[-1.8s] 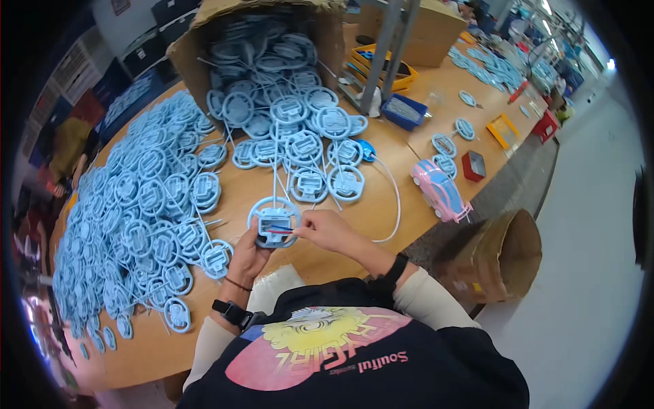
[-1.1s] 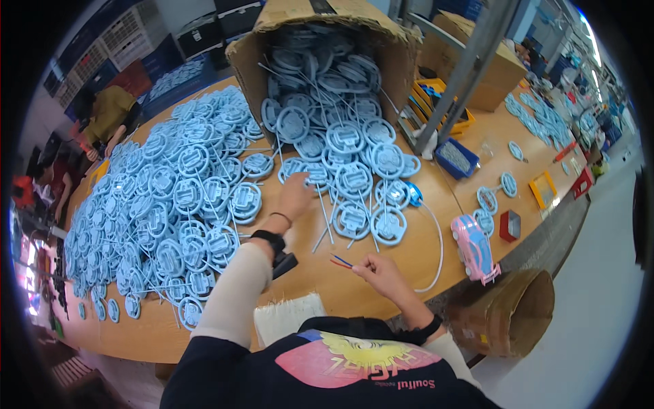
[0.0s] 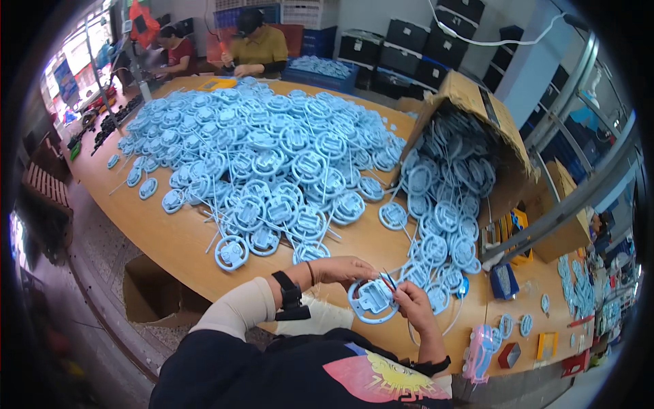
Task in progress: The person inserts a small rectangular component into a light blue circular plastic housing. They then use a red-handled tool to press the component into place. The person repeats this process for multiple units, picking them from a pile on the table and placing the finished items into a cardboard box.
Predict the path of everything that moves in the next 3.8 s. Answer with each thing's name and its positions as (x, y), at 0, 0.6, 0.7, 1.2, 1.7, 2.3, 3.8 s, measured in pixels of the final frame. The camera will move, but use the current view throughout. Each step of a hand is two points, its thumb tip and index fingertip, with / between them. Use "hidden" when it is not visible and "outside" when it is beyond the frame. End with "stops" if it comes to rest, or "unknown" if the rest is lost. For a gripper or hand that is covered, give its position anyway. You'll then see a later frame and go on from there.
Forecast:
red and blue test probes on white cable: (390, 283) (384, 291) (385, 294) (373, 296) (367, 289) (377, 288) (395, 296)
light blue toy steering wheel: (374, 298) (385, 278) (388, 282) (385, 288) (371, 280) (335, 166) hidden
light blue toy steering wheel: (414, 274) (414, 274) (414, 274) (414, 274) (414, 274) (414, 274) (393, 274)
left hand: (373, 270)/(376, 280) (366, 263)/(372, 264) (370, 265)/(375, 267) (361, 264)/(369, 276) (348, 261)/(356, 268) (304, 167)/(317, 168) (370, 261)/(374, 260)
right hand: (395, 291)/(394, 296) (394, 297)/(399, 299) (393, 298)/(398, 301) (380, 302)/(384, 304) (373, 297)/(377, 300) (383, 296)/(387, 301) (402, 305)/(406, 309)

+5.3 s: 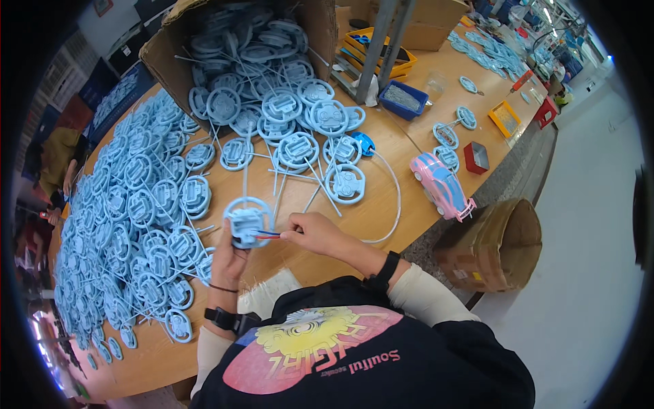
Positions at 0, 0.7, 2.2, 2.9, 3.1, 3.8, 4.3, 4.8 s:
red and blue test probes on white cable: (273, 235) (334, 215) (288, 230) (279, 242) (279, 244) (370, 275) (457, 299) (418, 260)
light blue toy steering wheel: (345, 184) (349, 184) (270, 222) (265, 231) (244, 228) hidden hidden hidden
left hand: (223, 221)/(236, 214) (349, 200)/(351, 179) (249, 221)/(257, 215) (239, 224)/(261, 219) (216, 222)/(228, 215) (107, 208)/(97, 208) (153, 168)/(135, 161) (203, 124)/(197, 121)
right hand: (285, 236)/(294, 234) (347, 220)/(349, 222) (302, 231)/(312, 225) (293, 243)/(302, 237) (295, 246)/(303, 241) unknown

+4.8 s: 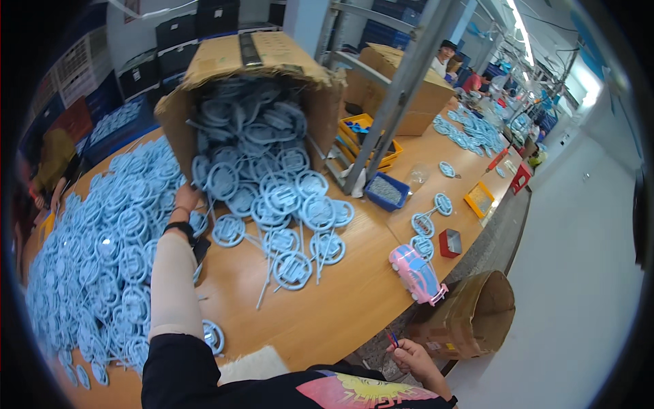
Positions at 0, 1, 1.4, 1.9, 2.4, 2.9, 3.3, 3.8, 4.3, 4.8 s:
red and blue test probes on white cable: (393, 340) (377, 321) (380, 325) (389, 330) (384, 329) (372, 330) (395, 331) (383, 328) (379, 325) (389, 326)
left hand: (199, 189)/(193, 184) (206, 233)/(202, 240) (214, 258)/(211, 244) (205, 250)/(204, 239) (209, 252)/(207, 242) (214, 305)/(207, 285) (217, 350)/(203, 329) (213, 339)/(197, 321) (245, 331)/(211, 300) unknown
right hand: (396, 351)/(391, 350) (381, 332)/(375, 333) (384, 335)/(377, 338) (390, 340)/(384, 343) (385, 340)/(379, 343) (374, 342)/(368, 343) (393, 343)/(386, 345) (374, 338)/(370, 342) (373, 329)/(364, 335) (384, 329)/(372, 335)

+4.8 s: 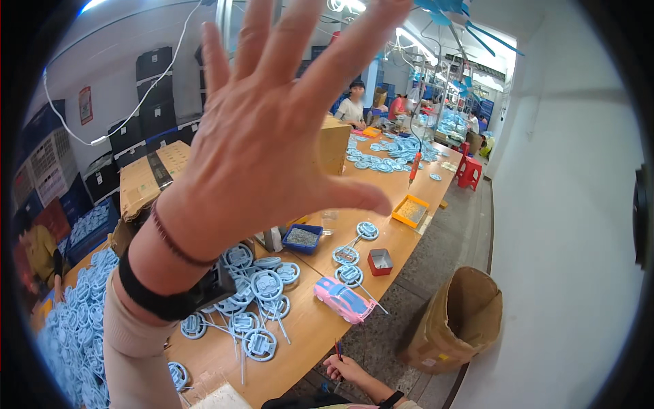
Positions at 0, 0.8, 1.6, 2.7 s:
red and blue test probes on white cable: (338, 353) (347, 371) (351, 354) (336, 366)
left hand: (356, 191)/(355, 11) (128, 328)/(122, 313) outside outside
right hand: (331, 356)/(326, 364) (338, 353)/(335, 361) (339, 334)/(340, 342) (334, 348)/(330, 353)

